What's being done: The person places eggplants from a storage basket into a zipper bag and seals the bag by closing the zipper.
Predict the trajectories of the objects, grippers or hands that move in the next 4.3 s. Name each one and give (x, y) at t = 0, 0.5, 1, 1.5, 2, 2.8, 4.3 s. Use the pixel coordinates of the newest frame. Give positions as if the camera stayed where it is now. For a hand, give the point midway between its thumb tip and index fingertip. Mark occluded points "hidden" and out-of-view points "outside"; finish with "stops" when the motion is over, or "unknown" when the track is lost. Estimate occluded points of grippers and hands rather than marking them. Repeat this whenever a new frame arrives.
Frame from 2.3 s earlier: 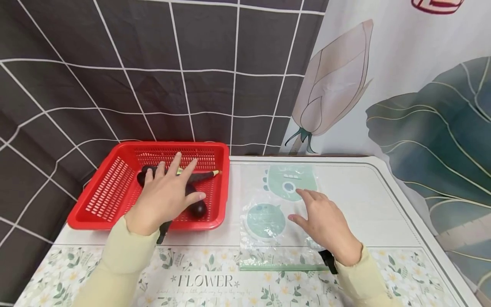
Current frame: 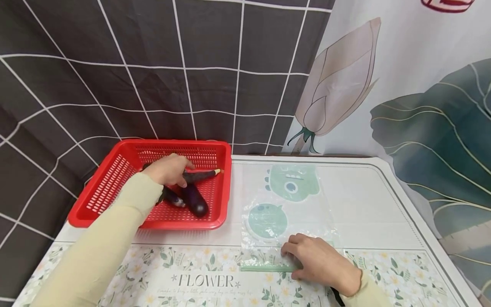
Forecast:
slender dark eggplant with pale green tip: (192, 177) (191, 175) (190, 174) (188, 172) (188, 172) (190, 175) (209, 203)
left hand: (192, 178) (190, 177) (189, 174) (187, 174) (185, 175) (186, 179) (204, 210)
right hand: (290, 269) (291, 269) (293, 265) (292, 256) (293, 250) (291, 249) (289, 243)

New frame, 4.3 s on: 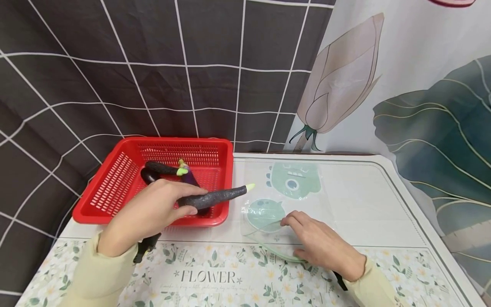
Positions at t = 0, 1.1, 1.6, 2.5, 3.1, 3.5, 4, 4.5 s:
slender dark eggplant with pale green tip: (210, 199) (232, 226) (240, 235) (249, 236) (255, 234) (261, 232) (265, 227) (268, 224)
left hand: (205, 207) (223, 231) (234, 239) (248, 240) (254, 239) (259, 239) (261, 238) (264, 236)
right hand: (290, 241) (289, 237) (289, 237) (287, 237) (287, 229) (291, 224) stops

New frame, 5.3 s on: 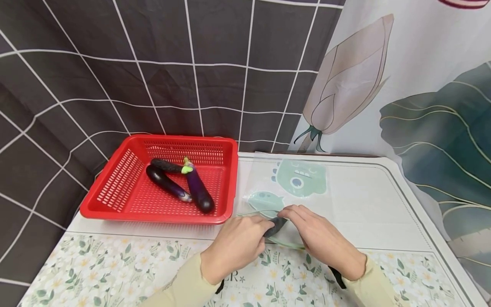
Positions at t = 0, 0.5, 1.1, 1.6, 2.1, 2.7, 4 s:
left hand: (271, 232) (271, 232) (268, 224) (264, 223) (263, 224) (254, 218) (203, 177)

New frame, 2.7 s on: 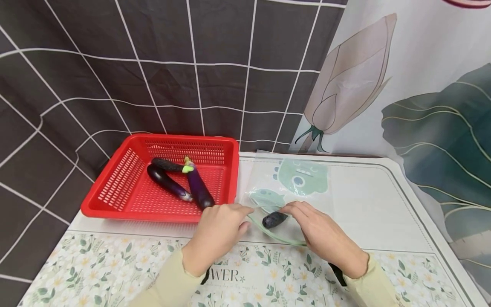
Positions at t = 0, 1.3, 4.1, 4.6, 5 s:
left hand: (255, 218) (204, 177) unknown

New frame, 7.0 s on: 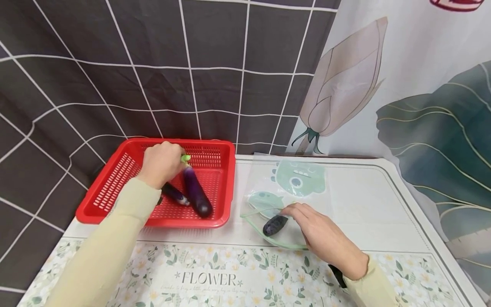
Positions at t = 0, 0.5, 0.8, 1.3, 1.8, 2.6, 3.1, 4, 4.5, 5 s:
dark eggplant with bright green stem: (182, 157) (186, 156) (189, 156) (196, 159) (206, 165) (214, 170) (225, 183) (245, 203) (255, 215) (266, 227)
left hand: (185, 161) (189, 159) (193, 159) (201, 164) (212, 170) (225, 185) (238, 197) (259, 226) (265, 240) (275, 253)

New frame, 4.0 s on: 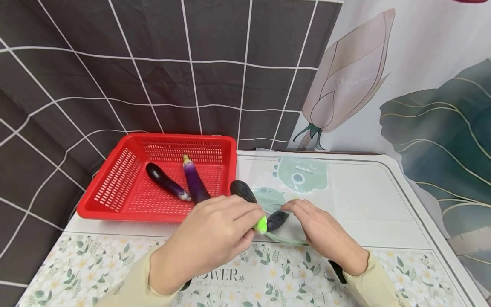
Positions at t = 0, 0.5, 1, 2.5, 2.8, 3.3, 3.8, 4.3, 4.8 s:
slender dark eggplant with pale green tip: (282, 216) (282, 216) (282, 216) (282, 216) (273, 216) (274, 209) (274, 203) (273, 199) (271, 196)
dark eggplant with bright green stem: (249, 200) (258, 212) (269, 223) (286, 230) (288, 229) (288, 224) (286, 218) (286, 211) (284, 203)
left hand: (262, 223) (269, 237) (278, 250) (289, 250) (288, 246) (290, 237) (289, 230) (290, 225) (287, 220)

